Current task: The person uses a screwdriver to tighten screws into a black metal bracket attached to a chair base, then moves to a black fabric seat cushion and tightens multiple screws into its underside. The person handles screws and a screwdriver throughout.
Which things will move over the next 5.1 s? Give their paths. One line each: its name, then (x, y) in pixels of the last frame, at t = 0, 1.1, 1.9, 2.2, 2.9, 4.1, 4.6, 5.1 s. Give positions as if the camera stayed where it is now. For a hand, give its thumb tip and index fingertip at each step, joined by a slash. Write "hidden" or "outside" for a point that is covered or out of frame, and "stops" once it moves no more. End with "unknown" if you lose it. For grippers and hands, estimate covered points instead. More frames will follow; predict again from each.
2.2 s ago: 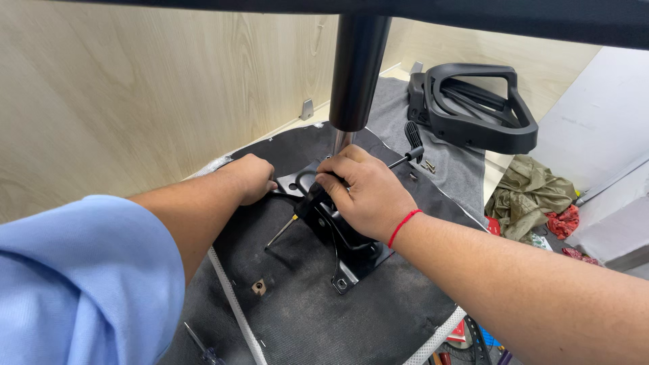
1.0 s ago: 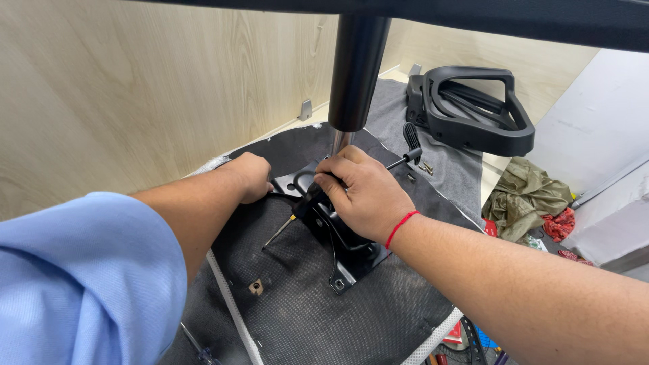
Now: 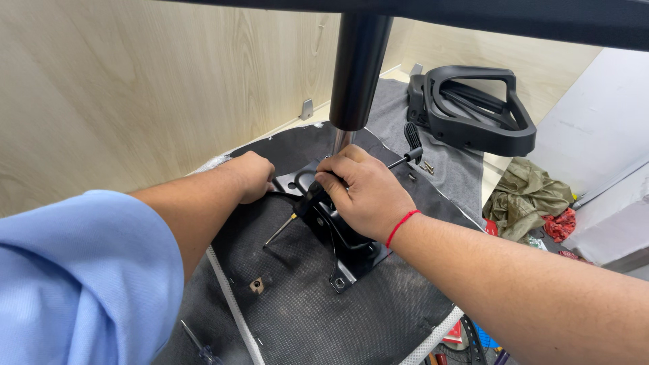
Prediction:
black-handled screwdriver: (301, 209) (301, 208) (302, 208) (301, 207) (302, 207) (301, 206) (303, 226) (286, 251)
right hand: (320, 176)/(320, 173) (319, 177)/(320, 173) (320, 175)/(321, 173) (320, 174)/(321, 171) (320, 175)/(321, 171) (333, 192)/(320, 172) (326, 244)/(332, 226) (302, 286)/(291, 266)

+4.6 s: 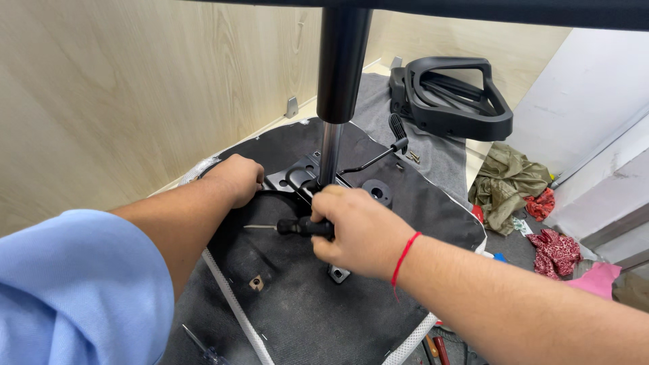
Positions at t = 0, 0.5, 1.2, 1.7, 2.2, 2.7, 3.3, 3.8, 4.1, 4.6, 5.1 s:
black-handled screwdriver: (294, 227) (276, 253) (279, 248) stops
left hand: (257, 189)/(260, 184) (253, 190)/(264, 184) (247, 194)/(267, 187) (254, 192)/(265, 183) (264, 190)/(255, 189) (260, 189)/(253, 188) (247, 194)/(264, 189) (248, 193)/(263, 193) (245, 196)/(251, 192) (250, 192)/(268, 186) (265, 185)/(250, 189)
right hand: (318, 243)/(323, 225) (297, 287)/(284, 268) (298, 285)/(283, 259) (297, 286)/(273, 243) (318, 305)/(273, 249) stops

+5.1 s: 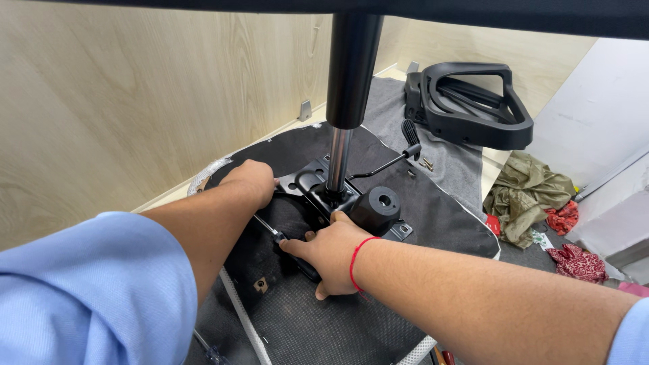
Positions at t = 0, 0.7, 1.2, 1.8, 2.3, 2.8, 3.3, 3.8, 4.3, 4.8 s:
black-handled screwdriver: (285, 242) (285, 243) (289, 247) (258, 262) stops
left hand: (276, 184)/(261, 186) (260, 190)/(264, 189) (261, 191)/(273, 188) (254, 215)/(254, 209) (247, 235)/(246, 197) unknown
right hand: (327, 301)/(283, 246) (327, 301)/(283, 245) (327, 296)/(288, 236) (283, 198)/(285, 183) (257, 185)/(265, 180) (258, 186)/(262, 175) (257, 185)/(270, 180) (260, 185)/(264, 178) (258, 182)/(266, 179) (263, 190)/(262, 182)

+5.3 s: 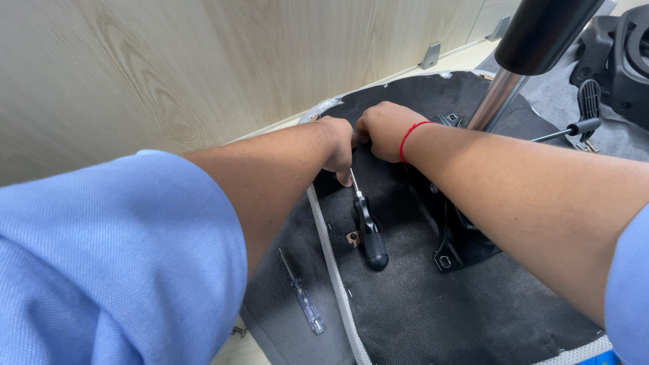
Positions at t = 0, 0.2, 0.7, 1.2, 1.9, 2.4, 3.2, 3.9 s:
small metal screw: hidden hidden hidden hidden (348, 152) (353, 216) (408, 235) (422, 243)
left hand: (346, 188)/(349, 150) (346, 187)/(349, 153) (345, 188)/(350, 152) (346, 189)/(348, 153) (304, 211)/(307, 169) (265, 243)/(267, 228) (348, 218)/(345, 221) (321, 232)/(321, 229)
right hand: (377, 145)/(365, 142) (368, 138)/(372, 133) (377, 141)/(368, 132) (380, 140)/(368, 137) (358, 158)/(355, 154) (369, 221)/(355, 212) (416, 240)/(411, 239) (430, 250)/(425, 245)

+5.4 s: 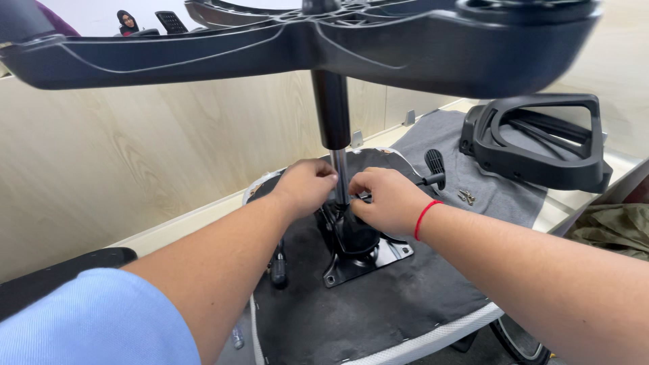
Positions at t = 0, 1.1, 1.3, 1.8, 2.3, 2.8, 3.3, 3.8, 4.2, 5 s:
black-handled screwdriver: (279, 264) (329, 234) (325, 229) (325, 227) (314, 222) (338, 254) (359, 278) (353, 281) (362, 282) (285, 189)
all-black fabric seat cushion: (56, 284) (56, 284) (56, 284) (56, 284) (56, 284) (56, 284) (56, 284) (183, 310) (193, 309) (198, 323)
left hand: (332, 180)/(331, 181) (331, 219)/(334, 225) (316, 215)/(329, 231) (285, 209)/(290, 213) (247, 219)/(252, 218) (168, 233)/(157, 219) (192, 234)/(190, 222) (101, 258)/(24, 276) (110, 253)/(74, 274) (212, 238)/(216, 221)
right hand: (356, 204)/(354, 197) (333, 252)/(329, 225) (333, 245)/(329, 222) (324, 242)/(316, 211) (312, 240)/(305, 212) (318, 257)/(333, 246) (333, 273)/(335, 265) (310, 276)/(323, 269) (316, 267)/(325, 261) (259, 186)/(291, 179)

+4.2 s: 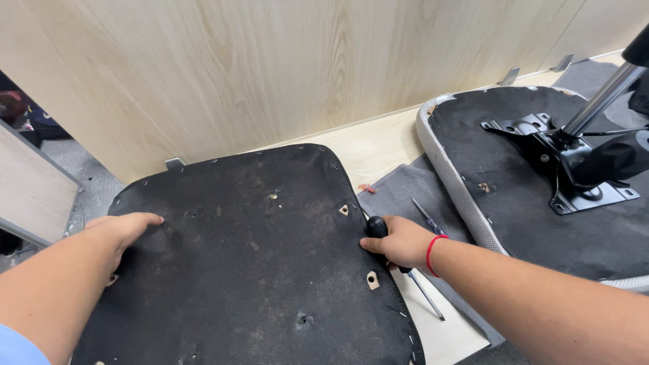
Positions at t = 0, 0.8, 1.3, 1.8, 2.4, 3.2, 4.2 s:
black-handled screwdriver: (400, 262) (344, 163) (321, 156) (290, 155) (286, 156) (268, 161) (280, 151)
all-black fabric seat cushion: (248, 269) (257, 279) stops
left hand: (160, 221)/(122, 239) (263, 210)/(265, 197) (271, 216)/(274, 200) (273, 217)/(275, 190) (276, 215)/(279, 198) stops
right hand: (360, 242)/(365, 240) (326, 156)/(351, 154) (304, 139)/(318, 104) (285, 143)/(294, 109) (280, 144)/(290, 109) (263, 159)/(252, 129) (273, 136)/(262, 111)

